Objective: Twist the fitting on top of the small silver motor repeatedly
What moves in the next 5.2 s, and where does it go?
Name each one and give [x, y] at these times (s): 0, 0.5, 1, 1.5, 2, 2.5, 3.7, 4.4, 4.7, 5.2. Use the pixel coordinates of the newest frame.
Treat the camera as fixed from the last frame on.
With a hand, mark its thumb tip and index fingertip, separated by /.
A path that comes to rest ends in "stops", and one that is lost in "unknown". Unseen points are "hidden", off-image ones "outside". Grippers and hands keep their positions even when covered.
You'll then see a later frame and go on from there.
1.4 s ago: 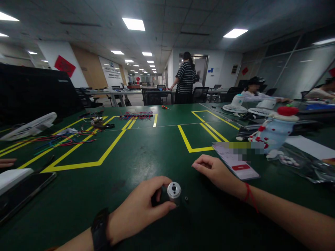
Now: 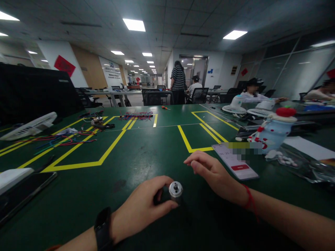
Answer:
small dark metal ring fitting: [176, 188] [176, 188] [183, 178] [187, 201] [185, 202] [173, 187] [175, 185] [187, 197] [187, 197] [184, 195]
right hand: [191, 163]/[185, 164] [194, 159]/[191, 159] [187, 181]/[187, 181] [192, 166]/[190, 164] [189, 209]/[188, 201] [178, 191]/[173, 186] [177, 190]/[177, 184] [190, 194]/[187, 189] [194, 165]/[192, 167] [188, 199]/[185, 195]

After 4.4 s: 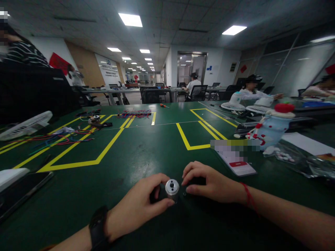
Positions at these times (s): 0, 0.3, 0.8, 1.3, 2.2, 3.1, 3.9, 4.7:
small dark metal ring fitting: [184, 195] [184, 195] [181, 192] [172, 183] [172, 184] [172, 184] [173, 179] [173, 185]
right hand: [188, 191]/[184, 186] [192, 162]/[190, 164] [185, 196]/[183, 192] [175, 185]/[173, 181] [179, 182]/[176, 177] [188, 189]/[187, 187] [176, 183]/[174, 179] [195, 151]/[194, 155]

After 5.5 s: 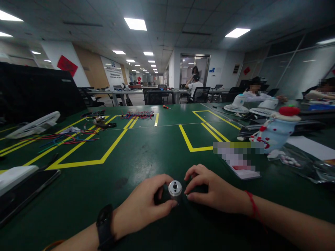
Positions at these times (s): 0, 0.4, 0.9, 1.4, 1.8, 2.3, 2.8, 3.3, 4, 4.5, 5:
small dark metal ring fitting: [186, 196] [187, 197] [187, 197] [175, 182] [175, 185] [175, 186] [175, 186] [183, 174] [186, 198] [183, 184] [175, 186]
right hand: [189, 198]/[186, 195] [196, 163]/[193, 166] [191, 185]/[189, 179] [179, 184]/[176, 181] [177, 188]/[174, 186] [195, 161]/[193, 161] [192, 172]/[190, 173] [186, 178]/[186, 176] [194, 167]/[193, 168] [184, 190]/[184, 184] [182, 181]/[180, 179]

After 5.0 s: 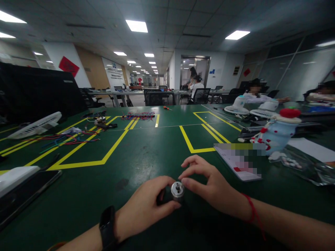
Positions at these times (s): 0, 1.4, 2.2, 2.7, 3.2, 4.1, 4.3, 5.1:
small dark metal ring fitting: [177, 188] [188, 196] [189, 198] [178, 186] [178, 187] [189, 194] [188, 198] [189, 199]
right hand: [184, 182]/[182, 180] [192, 200]/[190, 197] [194, 204]/[190, 195] [182, 190]/[178, 186] [196, 160]/[193, 162] [191, 195]/[189, 193] [193, 204]/[189, 200] [195, 203]/[189, 195]

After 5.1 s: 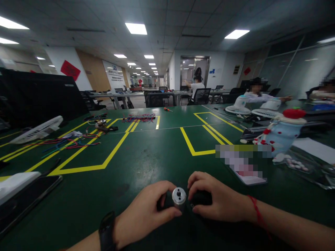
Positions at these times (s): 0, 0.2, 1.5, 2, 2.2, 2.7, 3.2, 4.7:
small dark metal ring fitting: [191, 205] [190, 204] [179, 192] [179, 193] [179, 193] [187, 181] [191, 205] [191, 205]
right hand: [197, 209]/[191, 200] [195, 207]/[192, 203] [180, 197]/[176, 192] [192, 172]/[190, 173] [191, 186]/[188, 186] [189, 186]/[187, 184] [195, 191]/[195, 191] [198, 165]/[194, 166]

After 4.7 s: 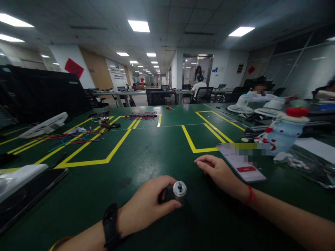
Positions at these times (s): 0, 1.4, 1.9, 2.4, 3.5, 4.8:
small dark metal ring fitting: [180, 187] [180, 187] [189, 197] [178, 186] [184, 171] [182, 179]
right hand: [198, 160]/[194, 162] [194, 191]/[190, 187] [193, 201]/[190, 197] [183, 189]/[175, 185] [187, 176]/[187, 174] [184, 184]/[182, 180]

